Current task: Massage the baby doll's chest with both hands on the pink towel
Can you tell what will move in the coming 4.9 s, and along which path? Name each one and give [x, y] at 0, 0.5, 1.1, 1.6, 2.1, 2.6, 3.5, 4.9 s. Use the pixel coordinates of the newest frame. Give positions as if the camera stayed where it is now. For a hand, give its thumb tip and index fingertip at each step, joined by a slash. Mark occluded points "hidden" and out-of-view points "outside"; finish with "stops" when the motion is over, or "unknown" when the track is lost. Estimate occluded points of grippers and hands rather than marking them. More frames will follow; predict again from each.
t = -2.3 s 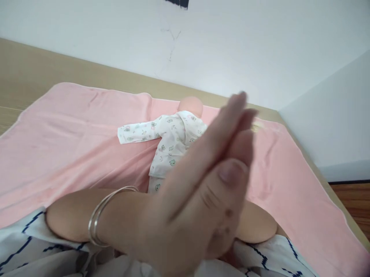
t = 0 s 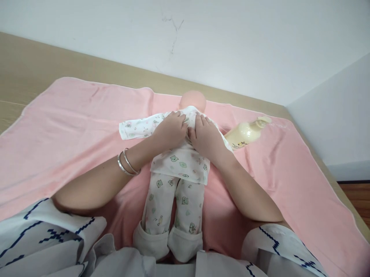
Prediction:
left hand: [183, 121]/[185, 128] [188, 127]/[190, 125] [185, 118]/[184, 118] [183, 120]/[185, 125] [187, 124]/[189, 125] [183, 117]/[183, 123] [185, 119]/[186, 116] [183, 119]/[183, 124]
right hand: [190, 127]/[196, 114] [194, 121]/[190, 123] [191, 125]/[188, 123] [187, 130]/[190, 117] [191, 121]/[190, 115] [188, 127]/[188, 118] [191, 122]/[193, 111] [191, 128]/[186, 121]

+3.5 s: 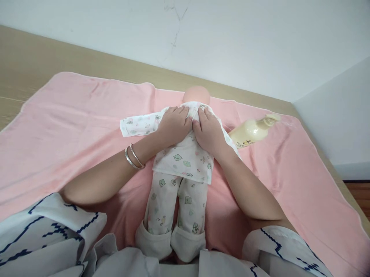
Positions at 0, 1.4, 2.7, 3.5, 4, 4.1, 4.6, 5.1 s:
left hand: [188, 116]/[189, 113] [186, 117]/[185, 122] [190, 118]/[191, 124] [188, 114]/[187, 115] [189, 118]/[192, 123] [189, 114]/[190, 121] [191, 121]/[191, 120] [186, 115]/[186, 120]
right hand: [194, 119]/[197, 108] [194, 125]/[189, 119] [196, 120]/[195, 117] [194, 116]/[198, 108] [195, 119]/[199, 109] [193, 123]/[198, 110] [199, 115]/[198, 113] [193, 125]/[195, 115]

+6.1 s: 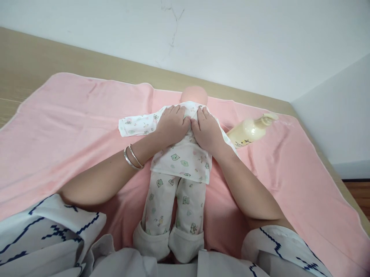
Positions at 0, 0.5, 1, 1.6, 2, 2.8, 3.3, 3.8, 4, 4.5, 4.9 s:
left hand: [186, 115]/[185, 116] [186, 121]/[187, 124] [186, 119]/[188, 123] [188, 118]/[187, 115] [185, 114]/[184, 119] [185, 114]/[182, 117] [184, 113]/[185, 110] stops
right hand: [192, 117]/[196, 107] [193, 117]/[195, 110] [193, 117]/[194, 116] [195, 117]/[193, 112] [189, 124]/[191, 113] [191, 121]/[192, 119] [193, 116]/[194, 114] [193, 120]/[193, 107] [195, 118]/[196, 100] [199, 116]/[198, 97] [188, 123]/[188, 110]

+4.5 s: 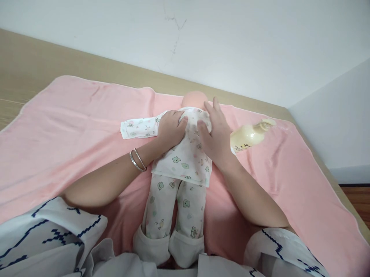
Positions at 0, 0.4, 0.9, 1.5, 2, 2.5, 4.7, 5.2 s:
left hand: [184, 115]/[186, 118] [183, 116]/[185, 116] [185, 120]/[186, 123] [194, 124]/[195, 126] [243, 98]/[252, 112] [236, 90]/[244, 99] [188, 79]/[204, 82] [269, 178]/[259, 116]
right hand: [200, 121]/[199, 102] [189, 127]/[189, 114] [191, 122]/[195, 109] [215, 114]/[208, 103] [281, 87]/[272, 82] [250, 94]/[239, 120] unknown

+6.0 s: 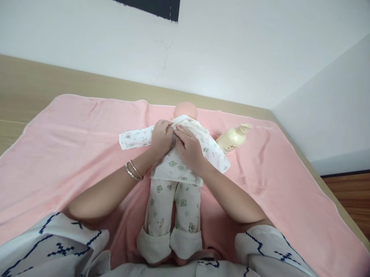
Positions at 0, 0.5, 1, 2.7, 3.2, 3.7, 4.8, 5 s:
left hand: [169, 125]/[174, 124] [179, 130]/[181, 123] [182, 134]/[185, 128] [178, 130]/[180, 125] [179, 129]/[177, 122] [181, 134]/[182, 132] [176, 133]/[177, 137] [174, 129]/[178, 133]
right hand: [178, 137]/[170, 128] [180, 144]/[186, 131] [186, 134]/[191, 123] [181, 142]/[184, 129] [185, 132]/[189, 121] [186, 134]/[189, 122] [182, 138]/[187, 125] [179, 143]/[183, 131]

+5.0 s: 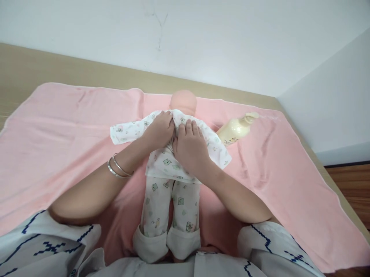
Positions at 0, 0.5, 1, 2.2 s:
left hand: [171, 120]/[175, 125] [173, 122]/[173, 113] [175, 126]/[177, 114] [176, 121]/[175, 119]
right hand: [176, 136]/[181, 123] [181, 126]/[185, 112] [181, 126]/[184, 111] [183, 129]/[182, 129]

